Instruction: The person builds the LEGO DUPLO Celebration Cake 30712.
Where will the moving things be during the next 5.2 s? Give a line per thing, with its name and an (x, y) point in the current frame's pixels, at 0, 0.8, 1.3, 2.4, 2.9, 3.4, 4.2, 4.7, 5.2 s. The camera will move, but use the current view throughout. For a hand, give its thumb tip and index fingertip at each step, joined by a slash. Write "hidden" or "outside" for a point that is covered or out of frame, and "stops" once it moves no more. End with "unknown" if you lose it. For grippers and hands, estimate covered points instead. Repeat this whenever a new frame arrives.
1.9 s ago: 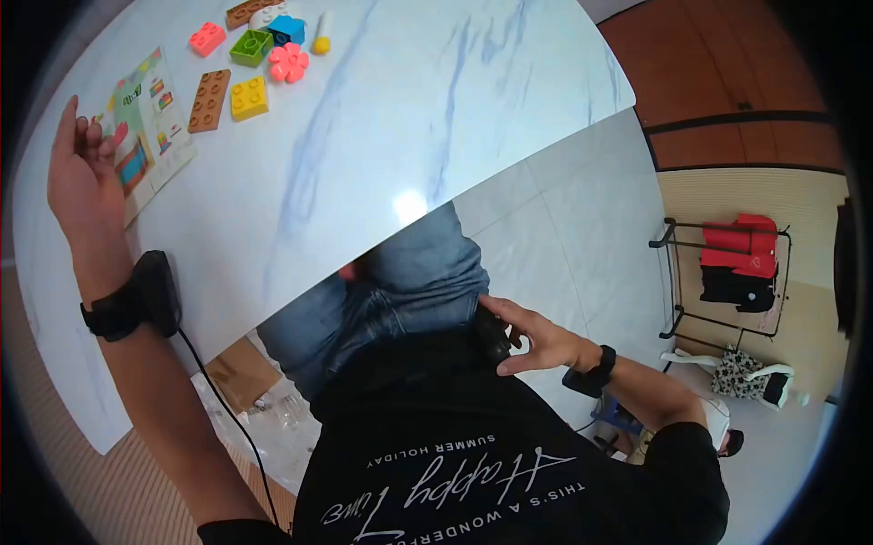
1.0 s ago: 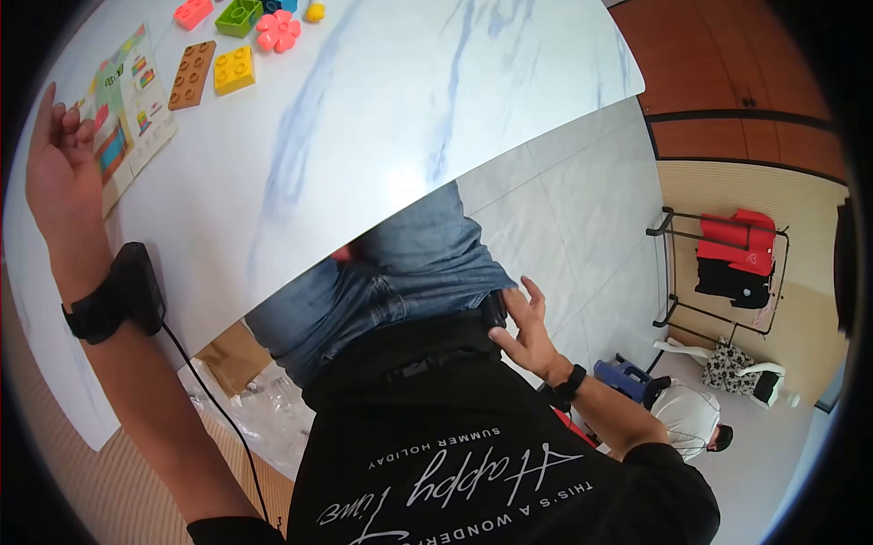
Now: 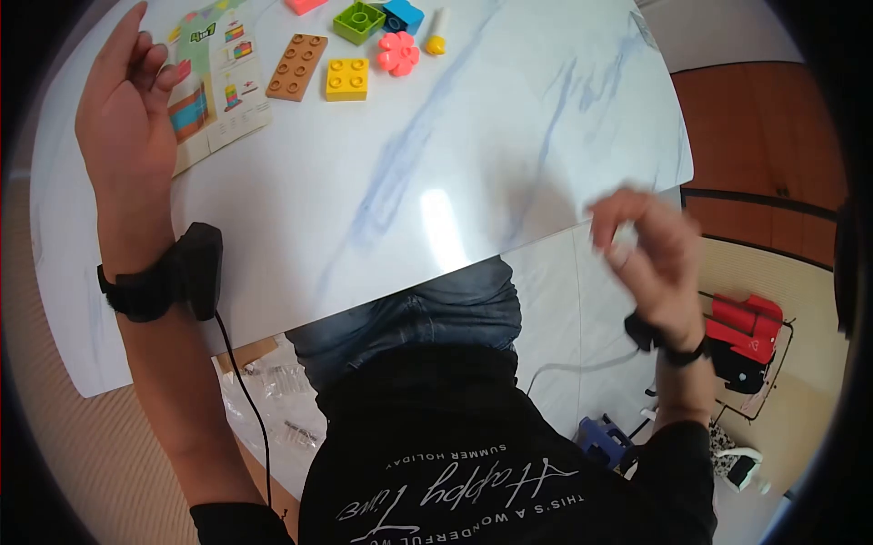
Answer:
brown 2x4 DUPLO plate: (296, 67) (296, 67) (296, 67) (296, 67) (296, 67) (296, 67) (296, 67) (296, 67) (283, 154)
right hand: (599, 246)/(593, 212) outside outside outside outside outside (361, 4)/outside (313, 130)/(288, 122) (308, 144)/(288, 136)

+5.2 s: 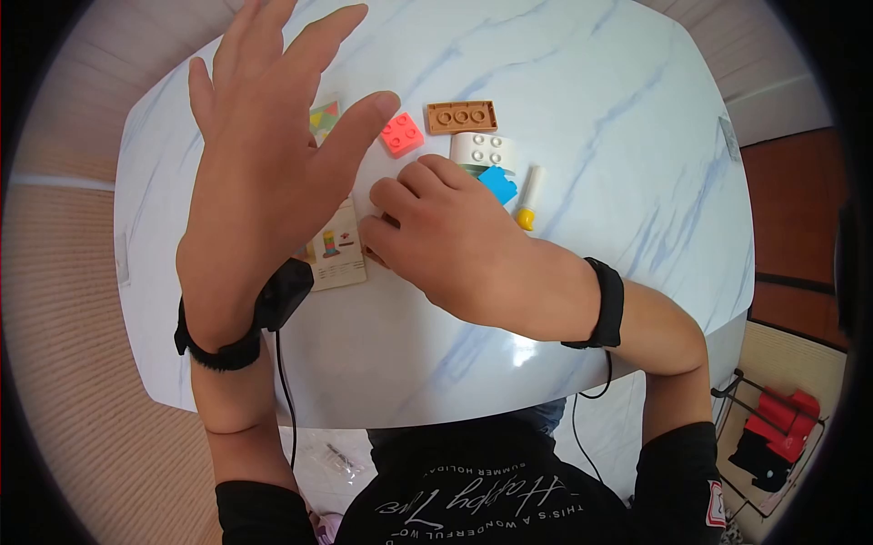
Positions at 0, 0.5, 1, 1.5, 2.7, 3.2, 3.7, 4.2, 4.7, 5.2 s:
brown 2x4 DUPLO plate: (382, 238) (401, 126) outside outside (326, 142) (341, 157) (261, 147) (239, 159) (237, 163) (248, 159)
left hand: (357, 92)/(370, 16) (373, 55)/outside (360, 14)/outside outside (278, 120)/(352, 112) (294, 132)/(359, 130) (219, 135)/(281, 106) (198, 149)/(239, 120) (202, 153)/(241, 124) (211, 145)/(251, 117)
right hand: (408, 240)/(390, 230) (426, 151)/(412, 111) (459, 57)/(451, 19) (468, 31)/(448, 18) outside/(510, 12) outside/(510, 6) unknown

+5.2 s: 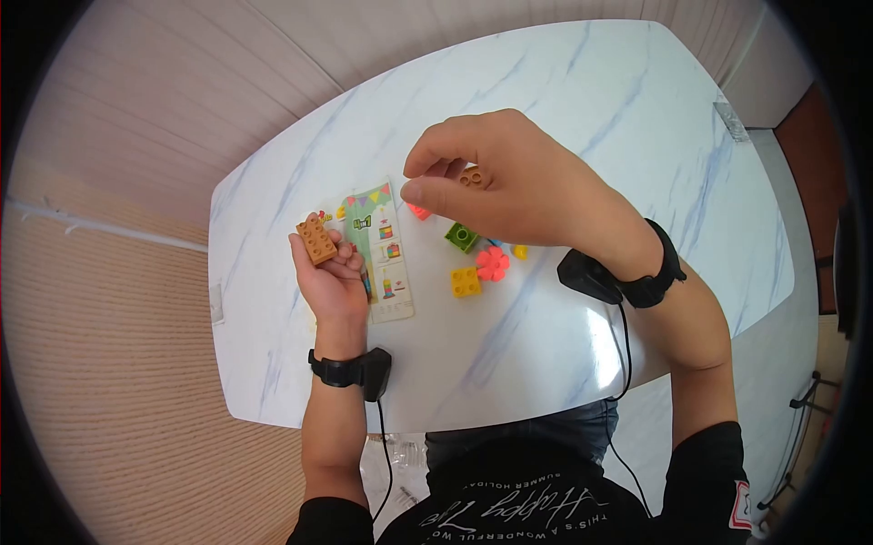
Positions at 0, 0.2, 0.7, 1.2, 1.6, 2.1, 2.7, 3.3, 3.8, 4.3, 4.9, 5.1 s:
brown 2x4 DUPLO plate: (316, 240) (318, 241) (314, 241) (315, 241) (316, 241) (318, 241) (318, 239) (321, 238) (322, 238) (365, 238) (382, 253) (388, 253)
blue DUPLO brick with number 1: (496, 243) (496, 243) (496, 243) (496, 243) (496, 243) (496, 243) (496, 243) (496, 243) (483, 232) (388, 207) (389, 230) (391, 229)
left hand: (293, 231)/(317, 211) (294, 231)/(317, 211) (290, 233)/(314, 211) (290, 232)/(314, 211) (291, 231)/(316, 211) (291, 232)/(317, 214) (291, 232)/(319, 210) (293, 231)/(320, 216) (295, 231)/(320, 213) (323, 225)/(365, 200) (357, 232)/(387, 206) (363, 231)/(386, 202)
right hand: (414, 188)/(431, 185) (415, 191)/(431, 182) (417, 191)/(435, 184) (419, 191)/(436, 185) (418, 187)/(433, 182) (421, 183)/(432, 177) (422, 182)/(430, 175) (459, 213)/(475, 201) (490, 227)/(499, 209) (405, 216)/(391, 192) (402, 226)/(373, 210) (401, 237)/(371, 212)

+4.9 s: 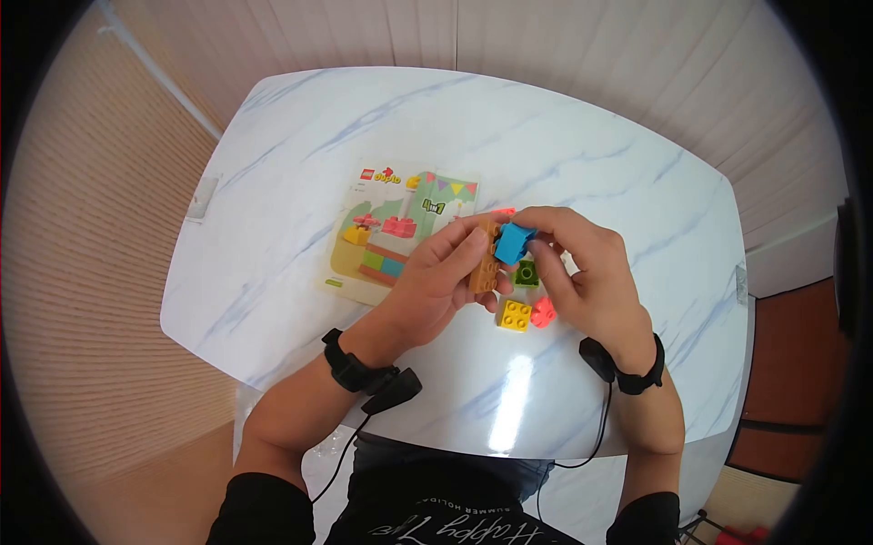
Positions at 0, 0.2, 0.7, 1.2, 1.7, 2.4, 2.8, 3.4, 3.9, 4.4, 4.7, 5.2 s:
brown 2x4 DUPLO plate: (484, 259) (487, 262) (494, 258) (503, 263) (517, 280) (470, 247) (454, 222) (487, 244) (500, 270) (498, 266) (489, 253) (474, 239)
blue DUPLO brick with number 1: (513, 244) (515, 244) (532, 235) (510, 239) (519, 253) (467, 213) (445, 194) (473, 215) (489, 246) (488, 234) (475, 223) (466, 212)
green DUPLO brick with number 3: (527, 274) (527, 274) (527, 274) (527, 274) (527, 274) (527, 274) (525, 268) (549, 216) (507, 224) (470, 144) (470, 144) (457, 87)
left hand: (477, 226)/(509, 218) (480, 229)/(506, 212) (479, 231)/(508, 209) (478, 235)/(513, 215) (494, 253)/(527, 242) (449, 213)/(478, 210) (439, 194)/(455, 195) (480, 221)/(478, 196) (509, 252)/(501, 215) (502, 243)/(496, 217) (490, 226)/(483, 210) (475, 214)/(471, 198)
right hand: (533, 249)/(519, 219) (527, 259)/(517, 220) (549, 251)/(540, 202) (525, 263)/(512, 213) (539, 272)/(520, 228) (568, 238)/(549, 195) (532, 280)/(518, 244) (548, 227)/(552, 187) (524, 239)/(535, 224) (542, 230)/(532, 217) (566, 169)/(559, 164) (457, 88)/(456, 70)

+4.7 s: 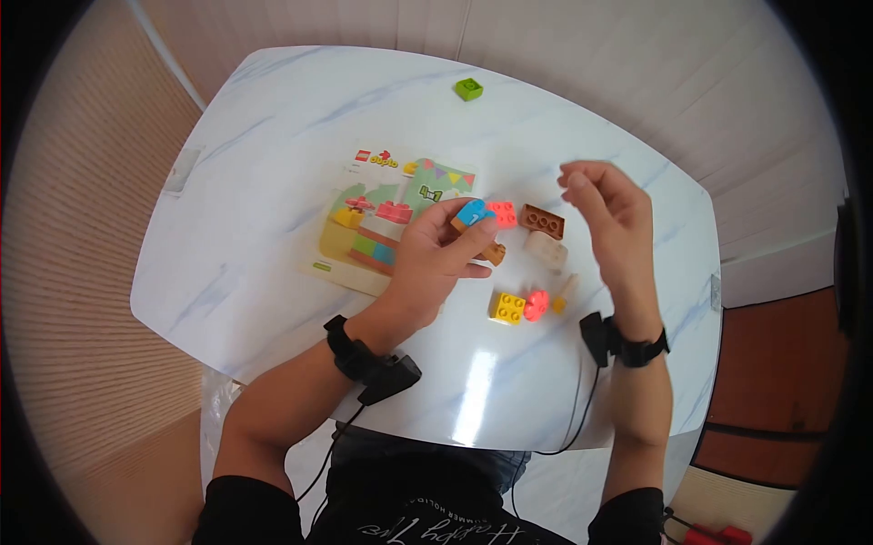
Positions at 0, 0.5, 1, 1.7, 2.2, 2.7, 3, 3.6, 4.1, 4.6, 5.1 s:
brown 2x4 DUPLO plate: (486, 245) (472, 231) (469, 222) (495, 248) (505, 264) (496, 269) (494, 273) (502, 272) (465, 229) (411, 188) (427, 195)
blue DUPLO brick with number 1: (473, 215) (466, 204) (457, 192) (485, 214) (500, 229) (499, 239) (494, 245) (482, 240) (437, 205) (389, 172) (408, 176)
green DUPLO brick with number 3: (468, 90) (459, 79) (461, 105) (572, 181) (522, 197) (499, 209) (491, 219) (494, 222) (452, 184) (391, 151) (409, 157)
left hand: (490, 219)/(481, 203) (477, 205)/(470, 190) (473, 196)/(469, 180) (498, 221)/(495, 194) (491, 223)/(511, 212) (472, 217)/(510, 222) (477, 221)/(510, 217) (509, 242)/(500, 212) (458, 193)/(469, 196) (392, 151)/(416, 149) (411, 158)/(433, 153)
right hand: (570, 171)/(562, 165) (458, 80)/(457, 62) (493, 125)/(467, 71) (593, 166)/(557, 141) (572, 180)/(530, 161) (541, 202)/(512, 179) (525, 219)/(504, 194) (482, 265)/(487, 197) (537, 236)/(552, 155) (596, 190)/(602, 167) (575, 244)/(578, 231)

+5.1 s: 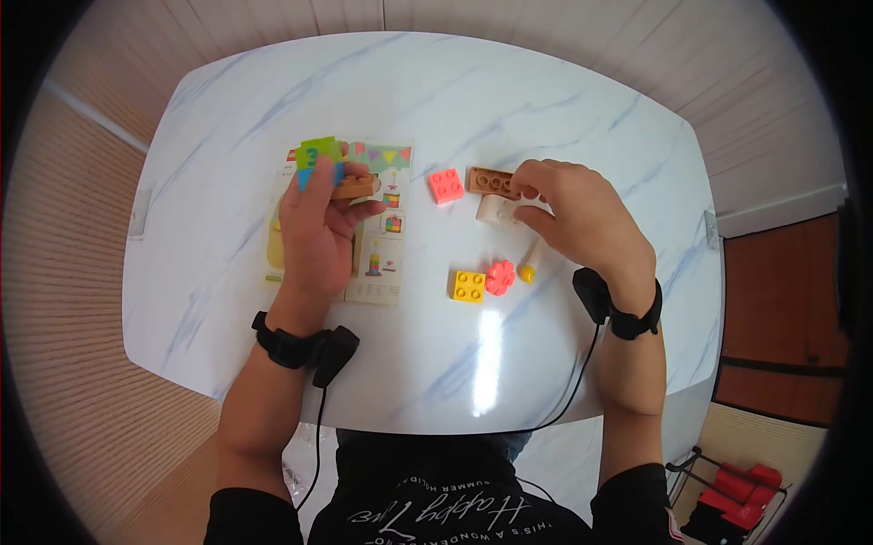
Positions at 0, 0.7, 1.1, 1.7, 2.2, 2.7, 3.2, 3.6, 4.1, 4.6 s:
brown 2x4 DUPLO plate: (344, 189) (365, 198) (367, 201) (385, 207) (401, 229) (412, 231) (410, 230) (412, 229) (367, 196) (375, 199)
blue DUPLO brick with number 1: (319, 174) (331, 184) (335, 186) (352, 191) (380, 203) (382, 205) (380, 203) (381, 204) (333, 184) (342, 187)
green DUPLO brick with number 3: (318, 154) (338, 159) (342, 162) (359, 167) (387, 178) (393, 179) (390, 177) (391, 180) (336, 161) (343, 162)
coral DUPLO brick with number 2: (446, 185) (446, 185) (448, 205) (476, 170) (467, 183) (448, 208) (430, 208) (434, 213) (383, 171) (393, 175)
left hand: (315, 157)/(344, 142) (341, 162)/(364, 153) (348, 164)/(369, 157) (364, 170)/(381, 163) (380, 184)/(414, 179) (396, 191)/(418, 176) (387, 190)/(413, 172) (394, 192)/(419, 175) (342, 156)/(368, 161) (354, 160)/(374, 155)
right hand: (529, 205)/(529, 190) (507, 194)/(486, 149) (468, 214)/(440, 184) (498, 160)/(459, 136) (471, 204)/(449, 152) (453, 220)/(423, 182) (447, 220)/(421, 187) (422, 238)/(404, 194) (514, 158)/(517, 134) (495, 271)/(493, 236)

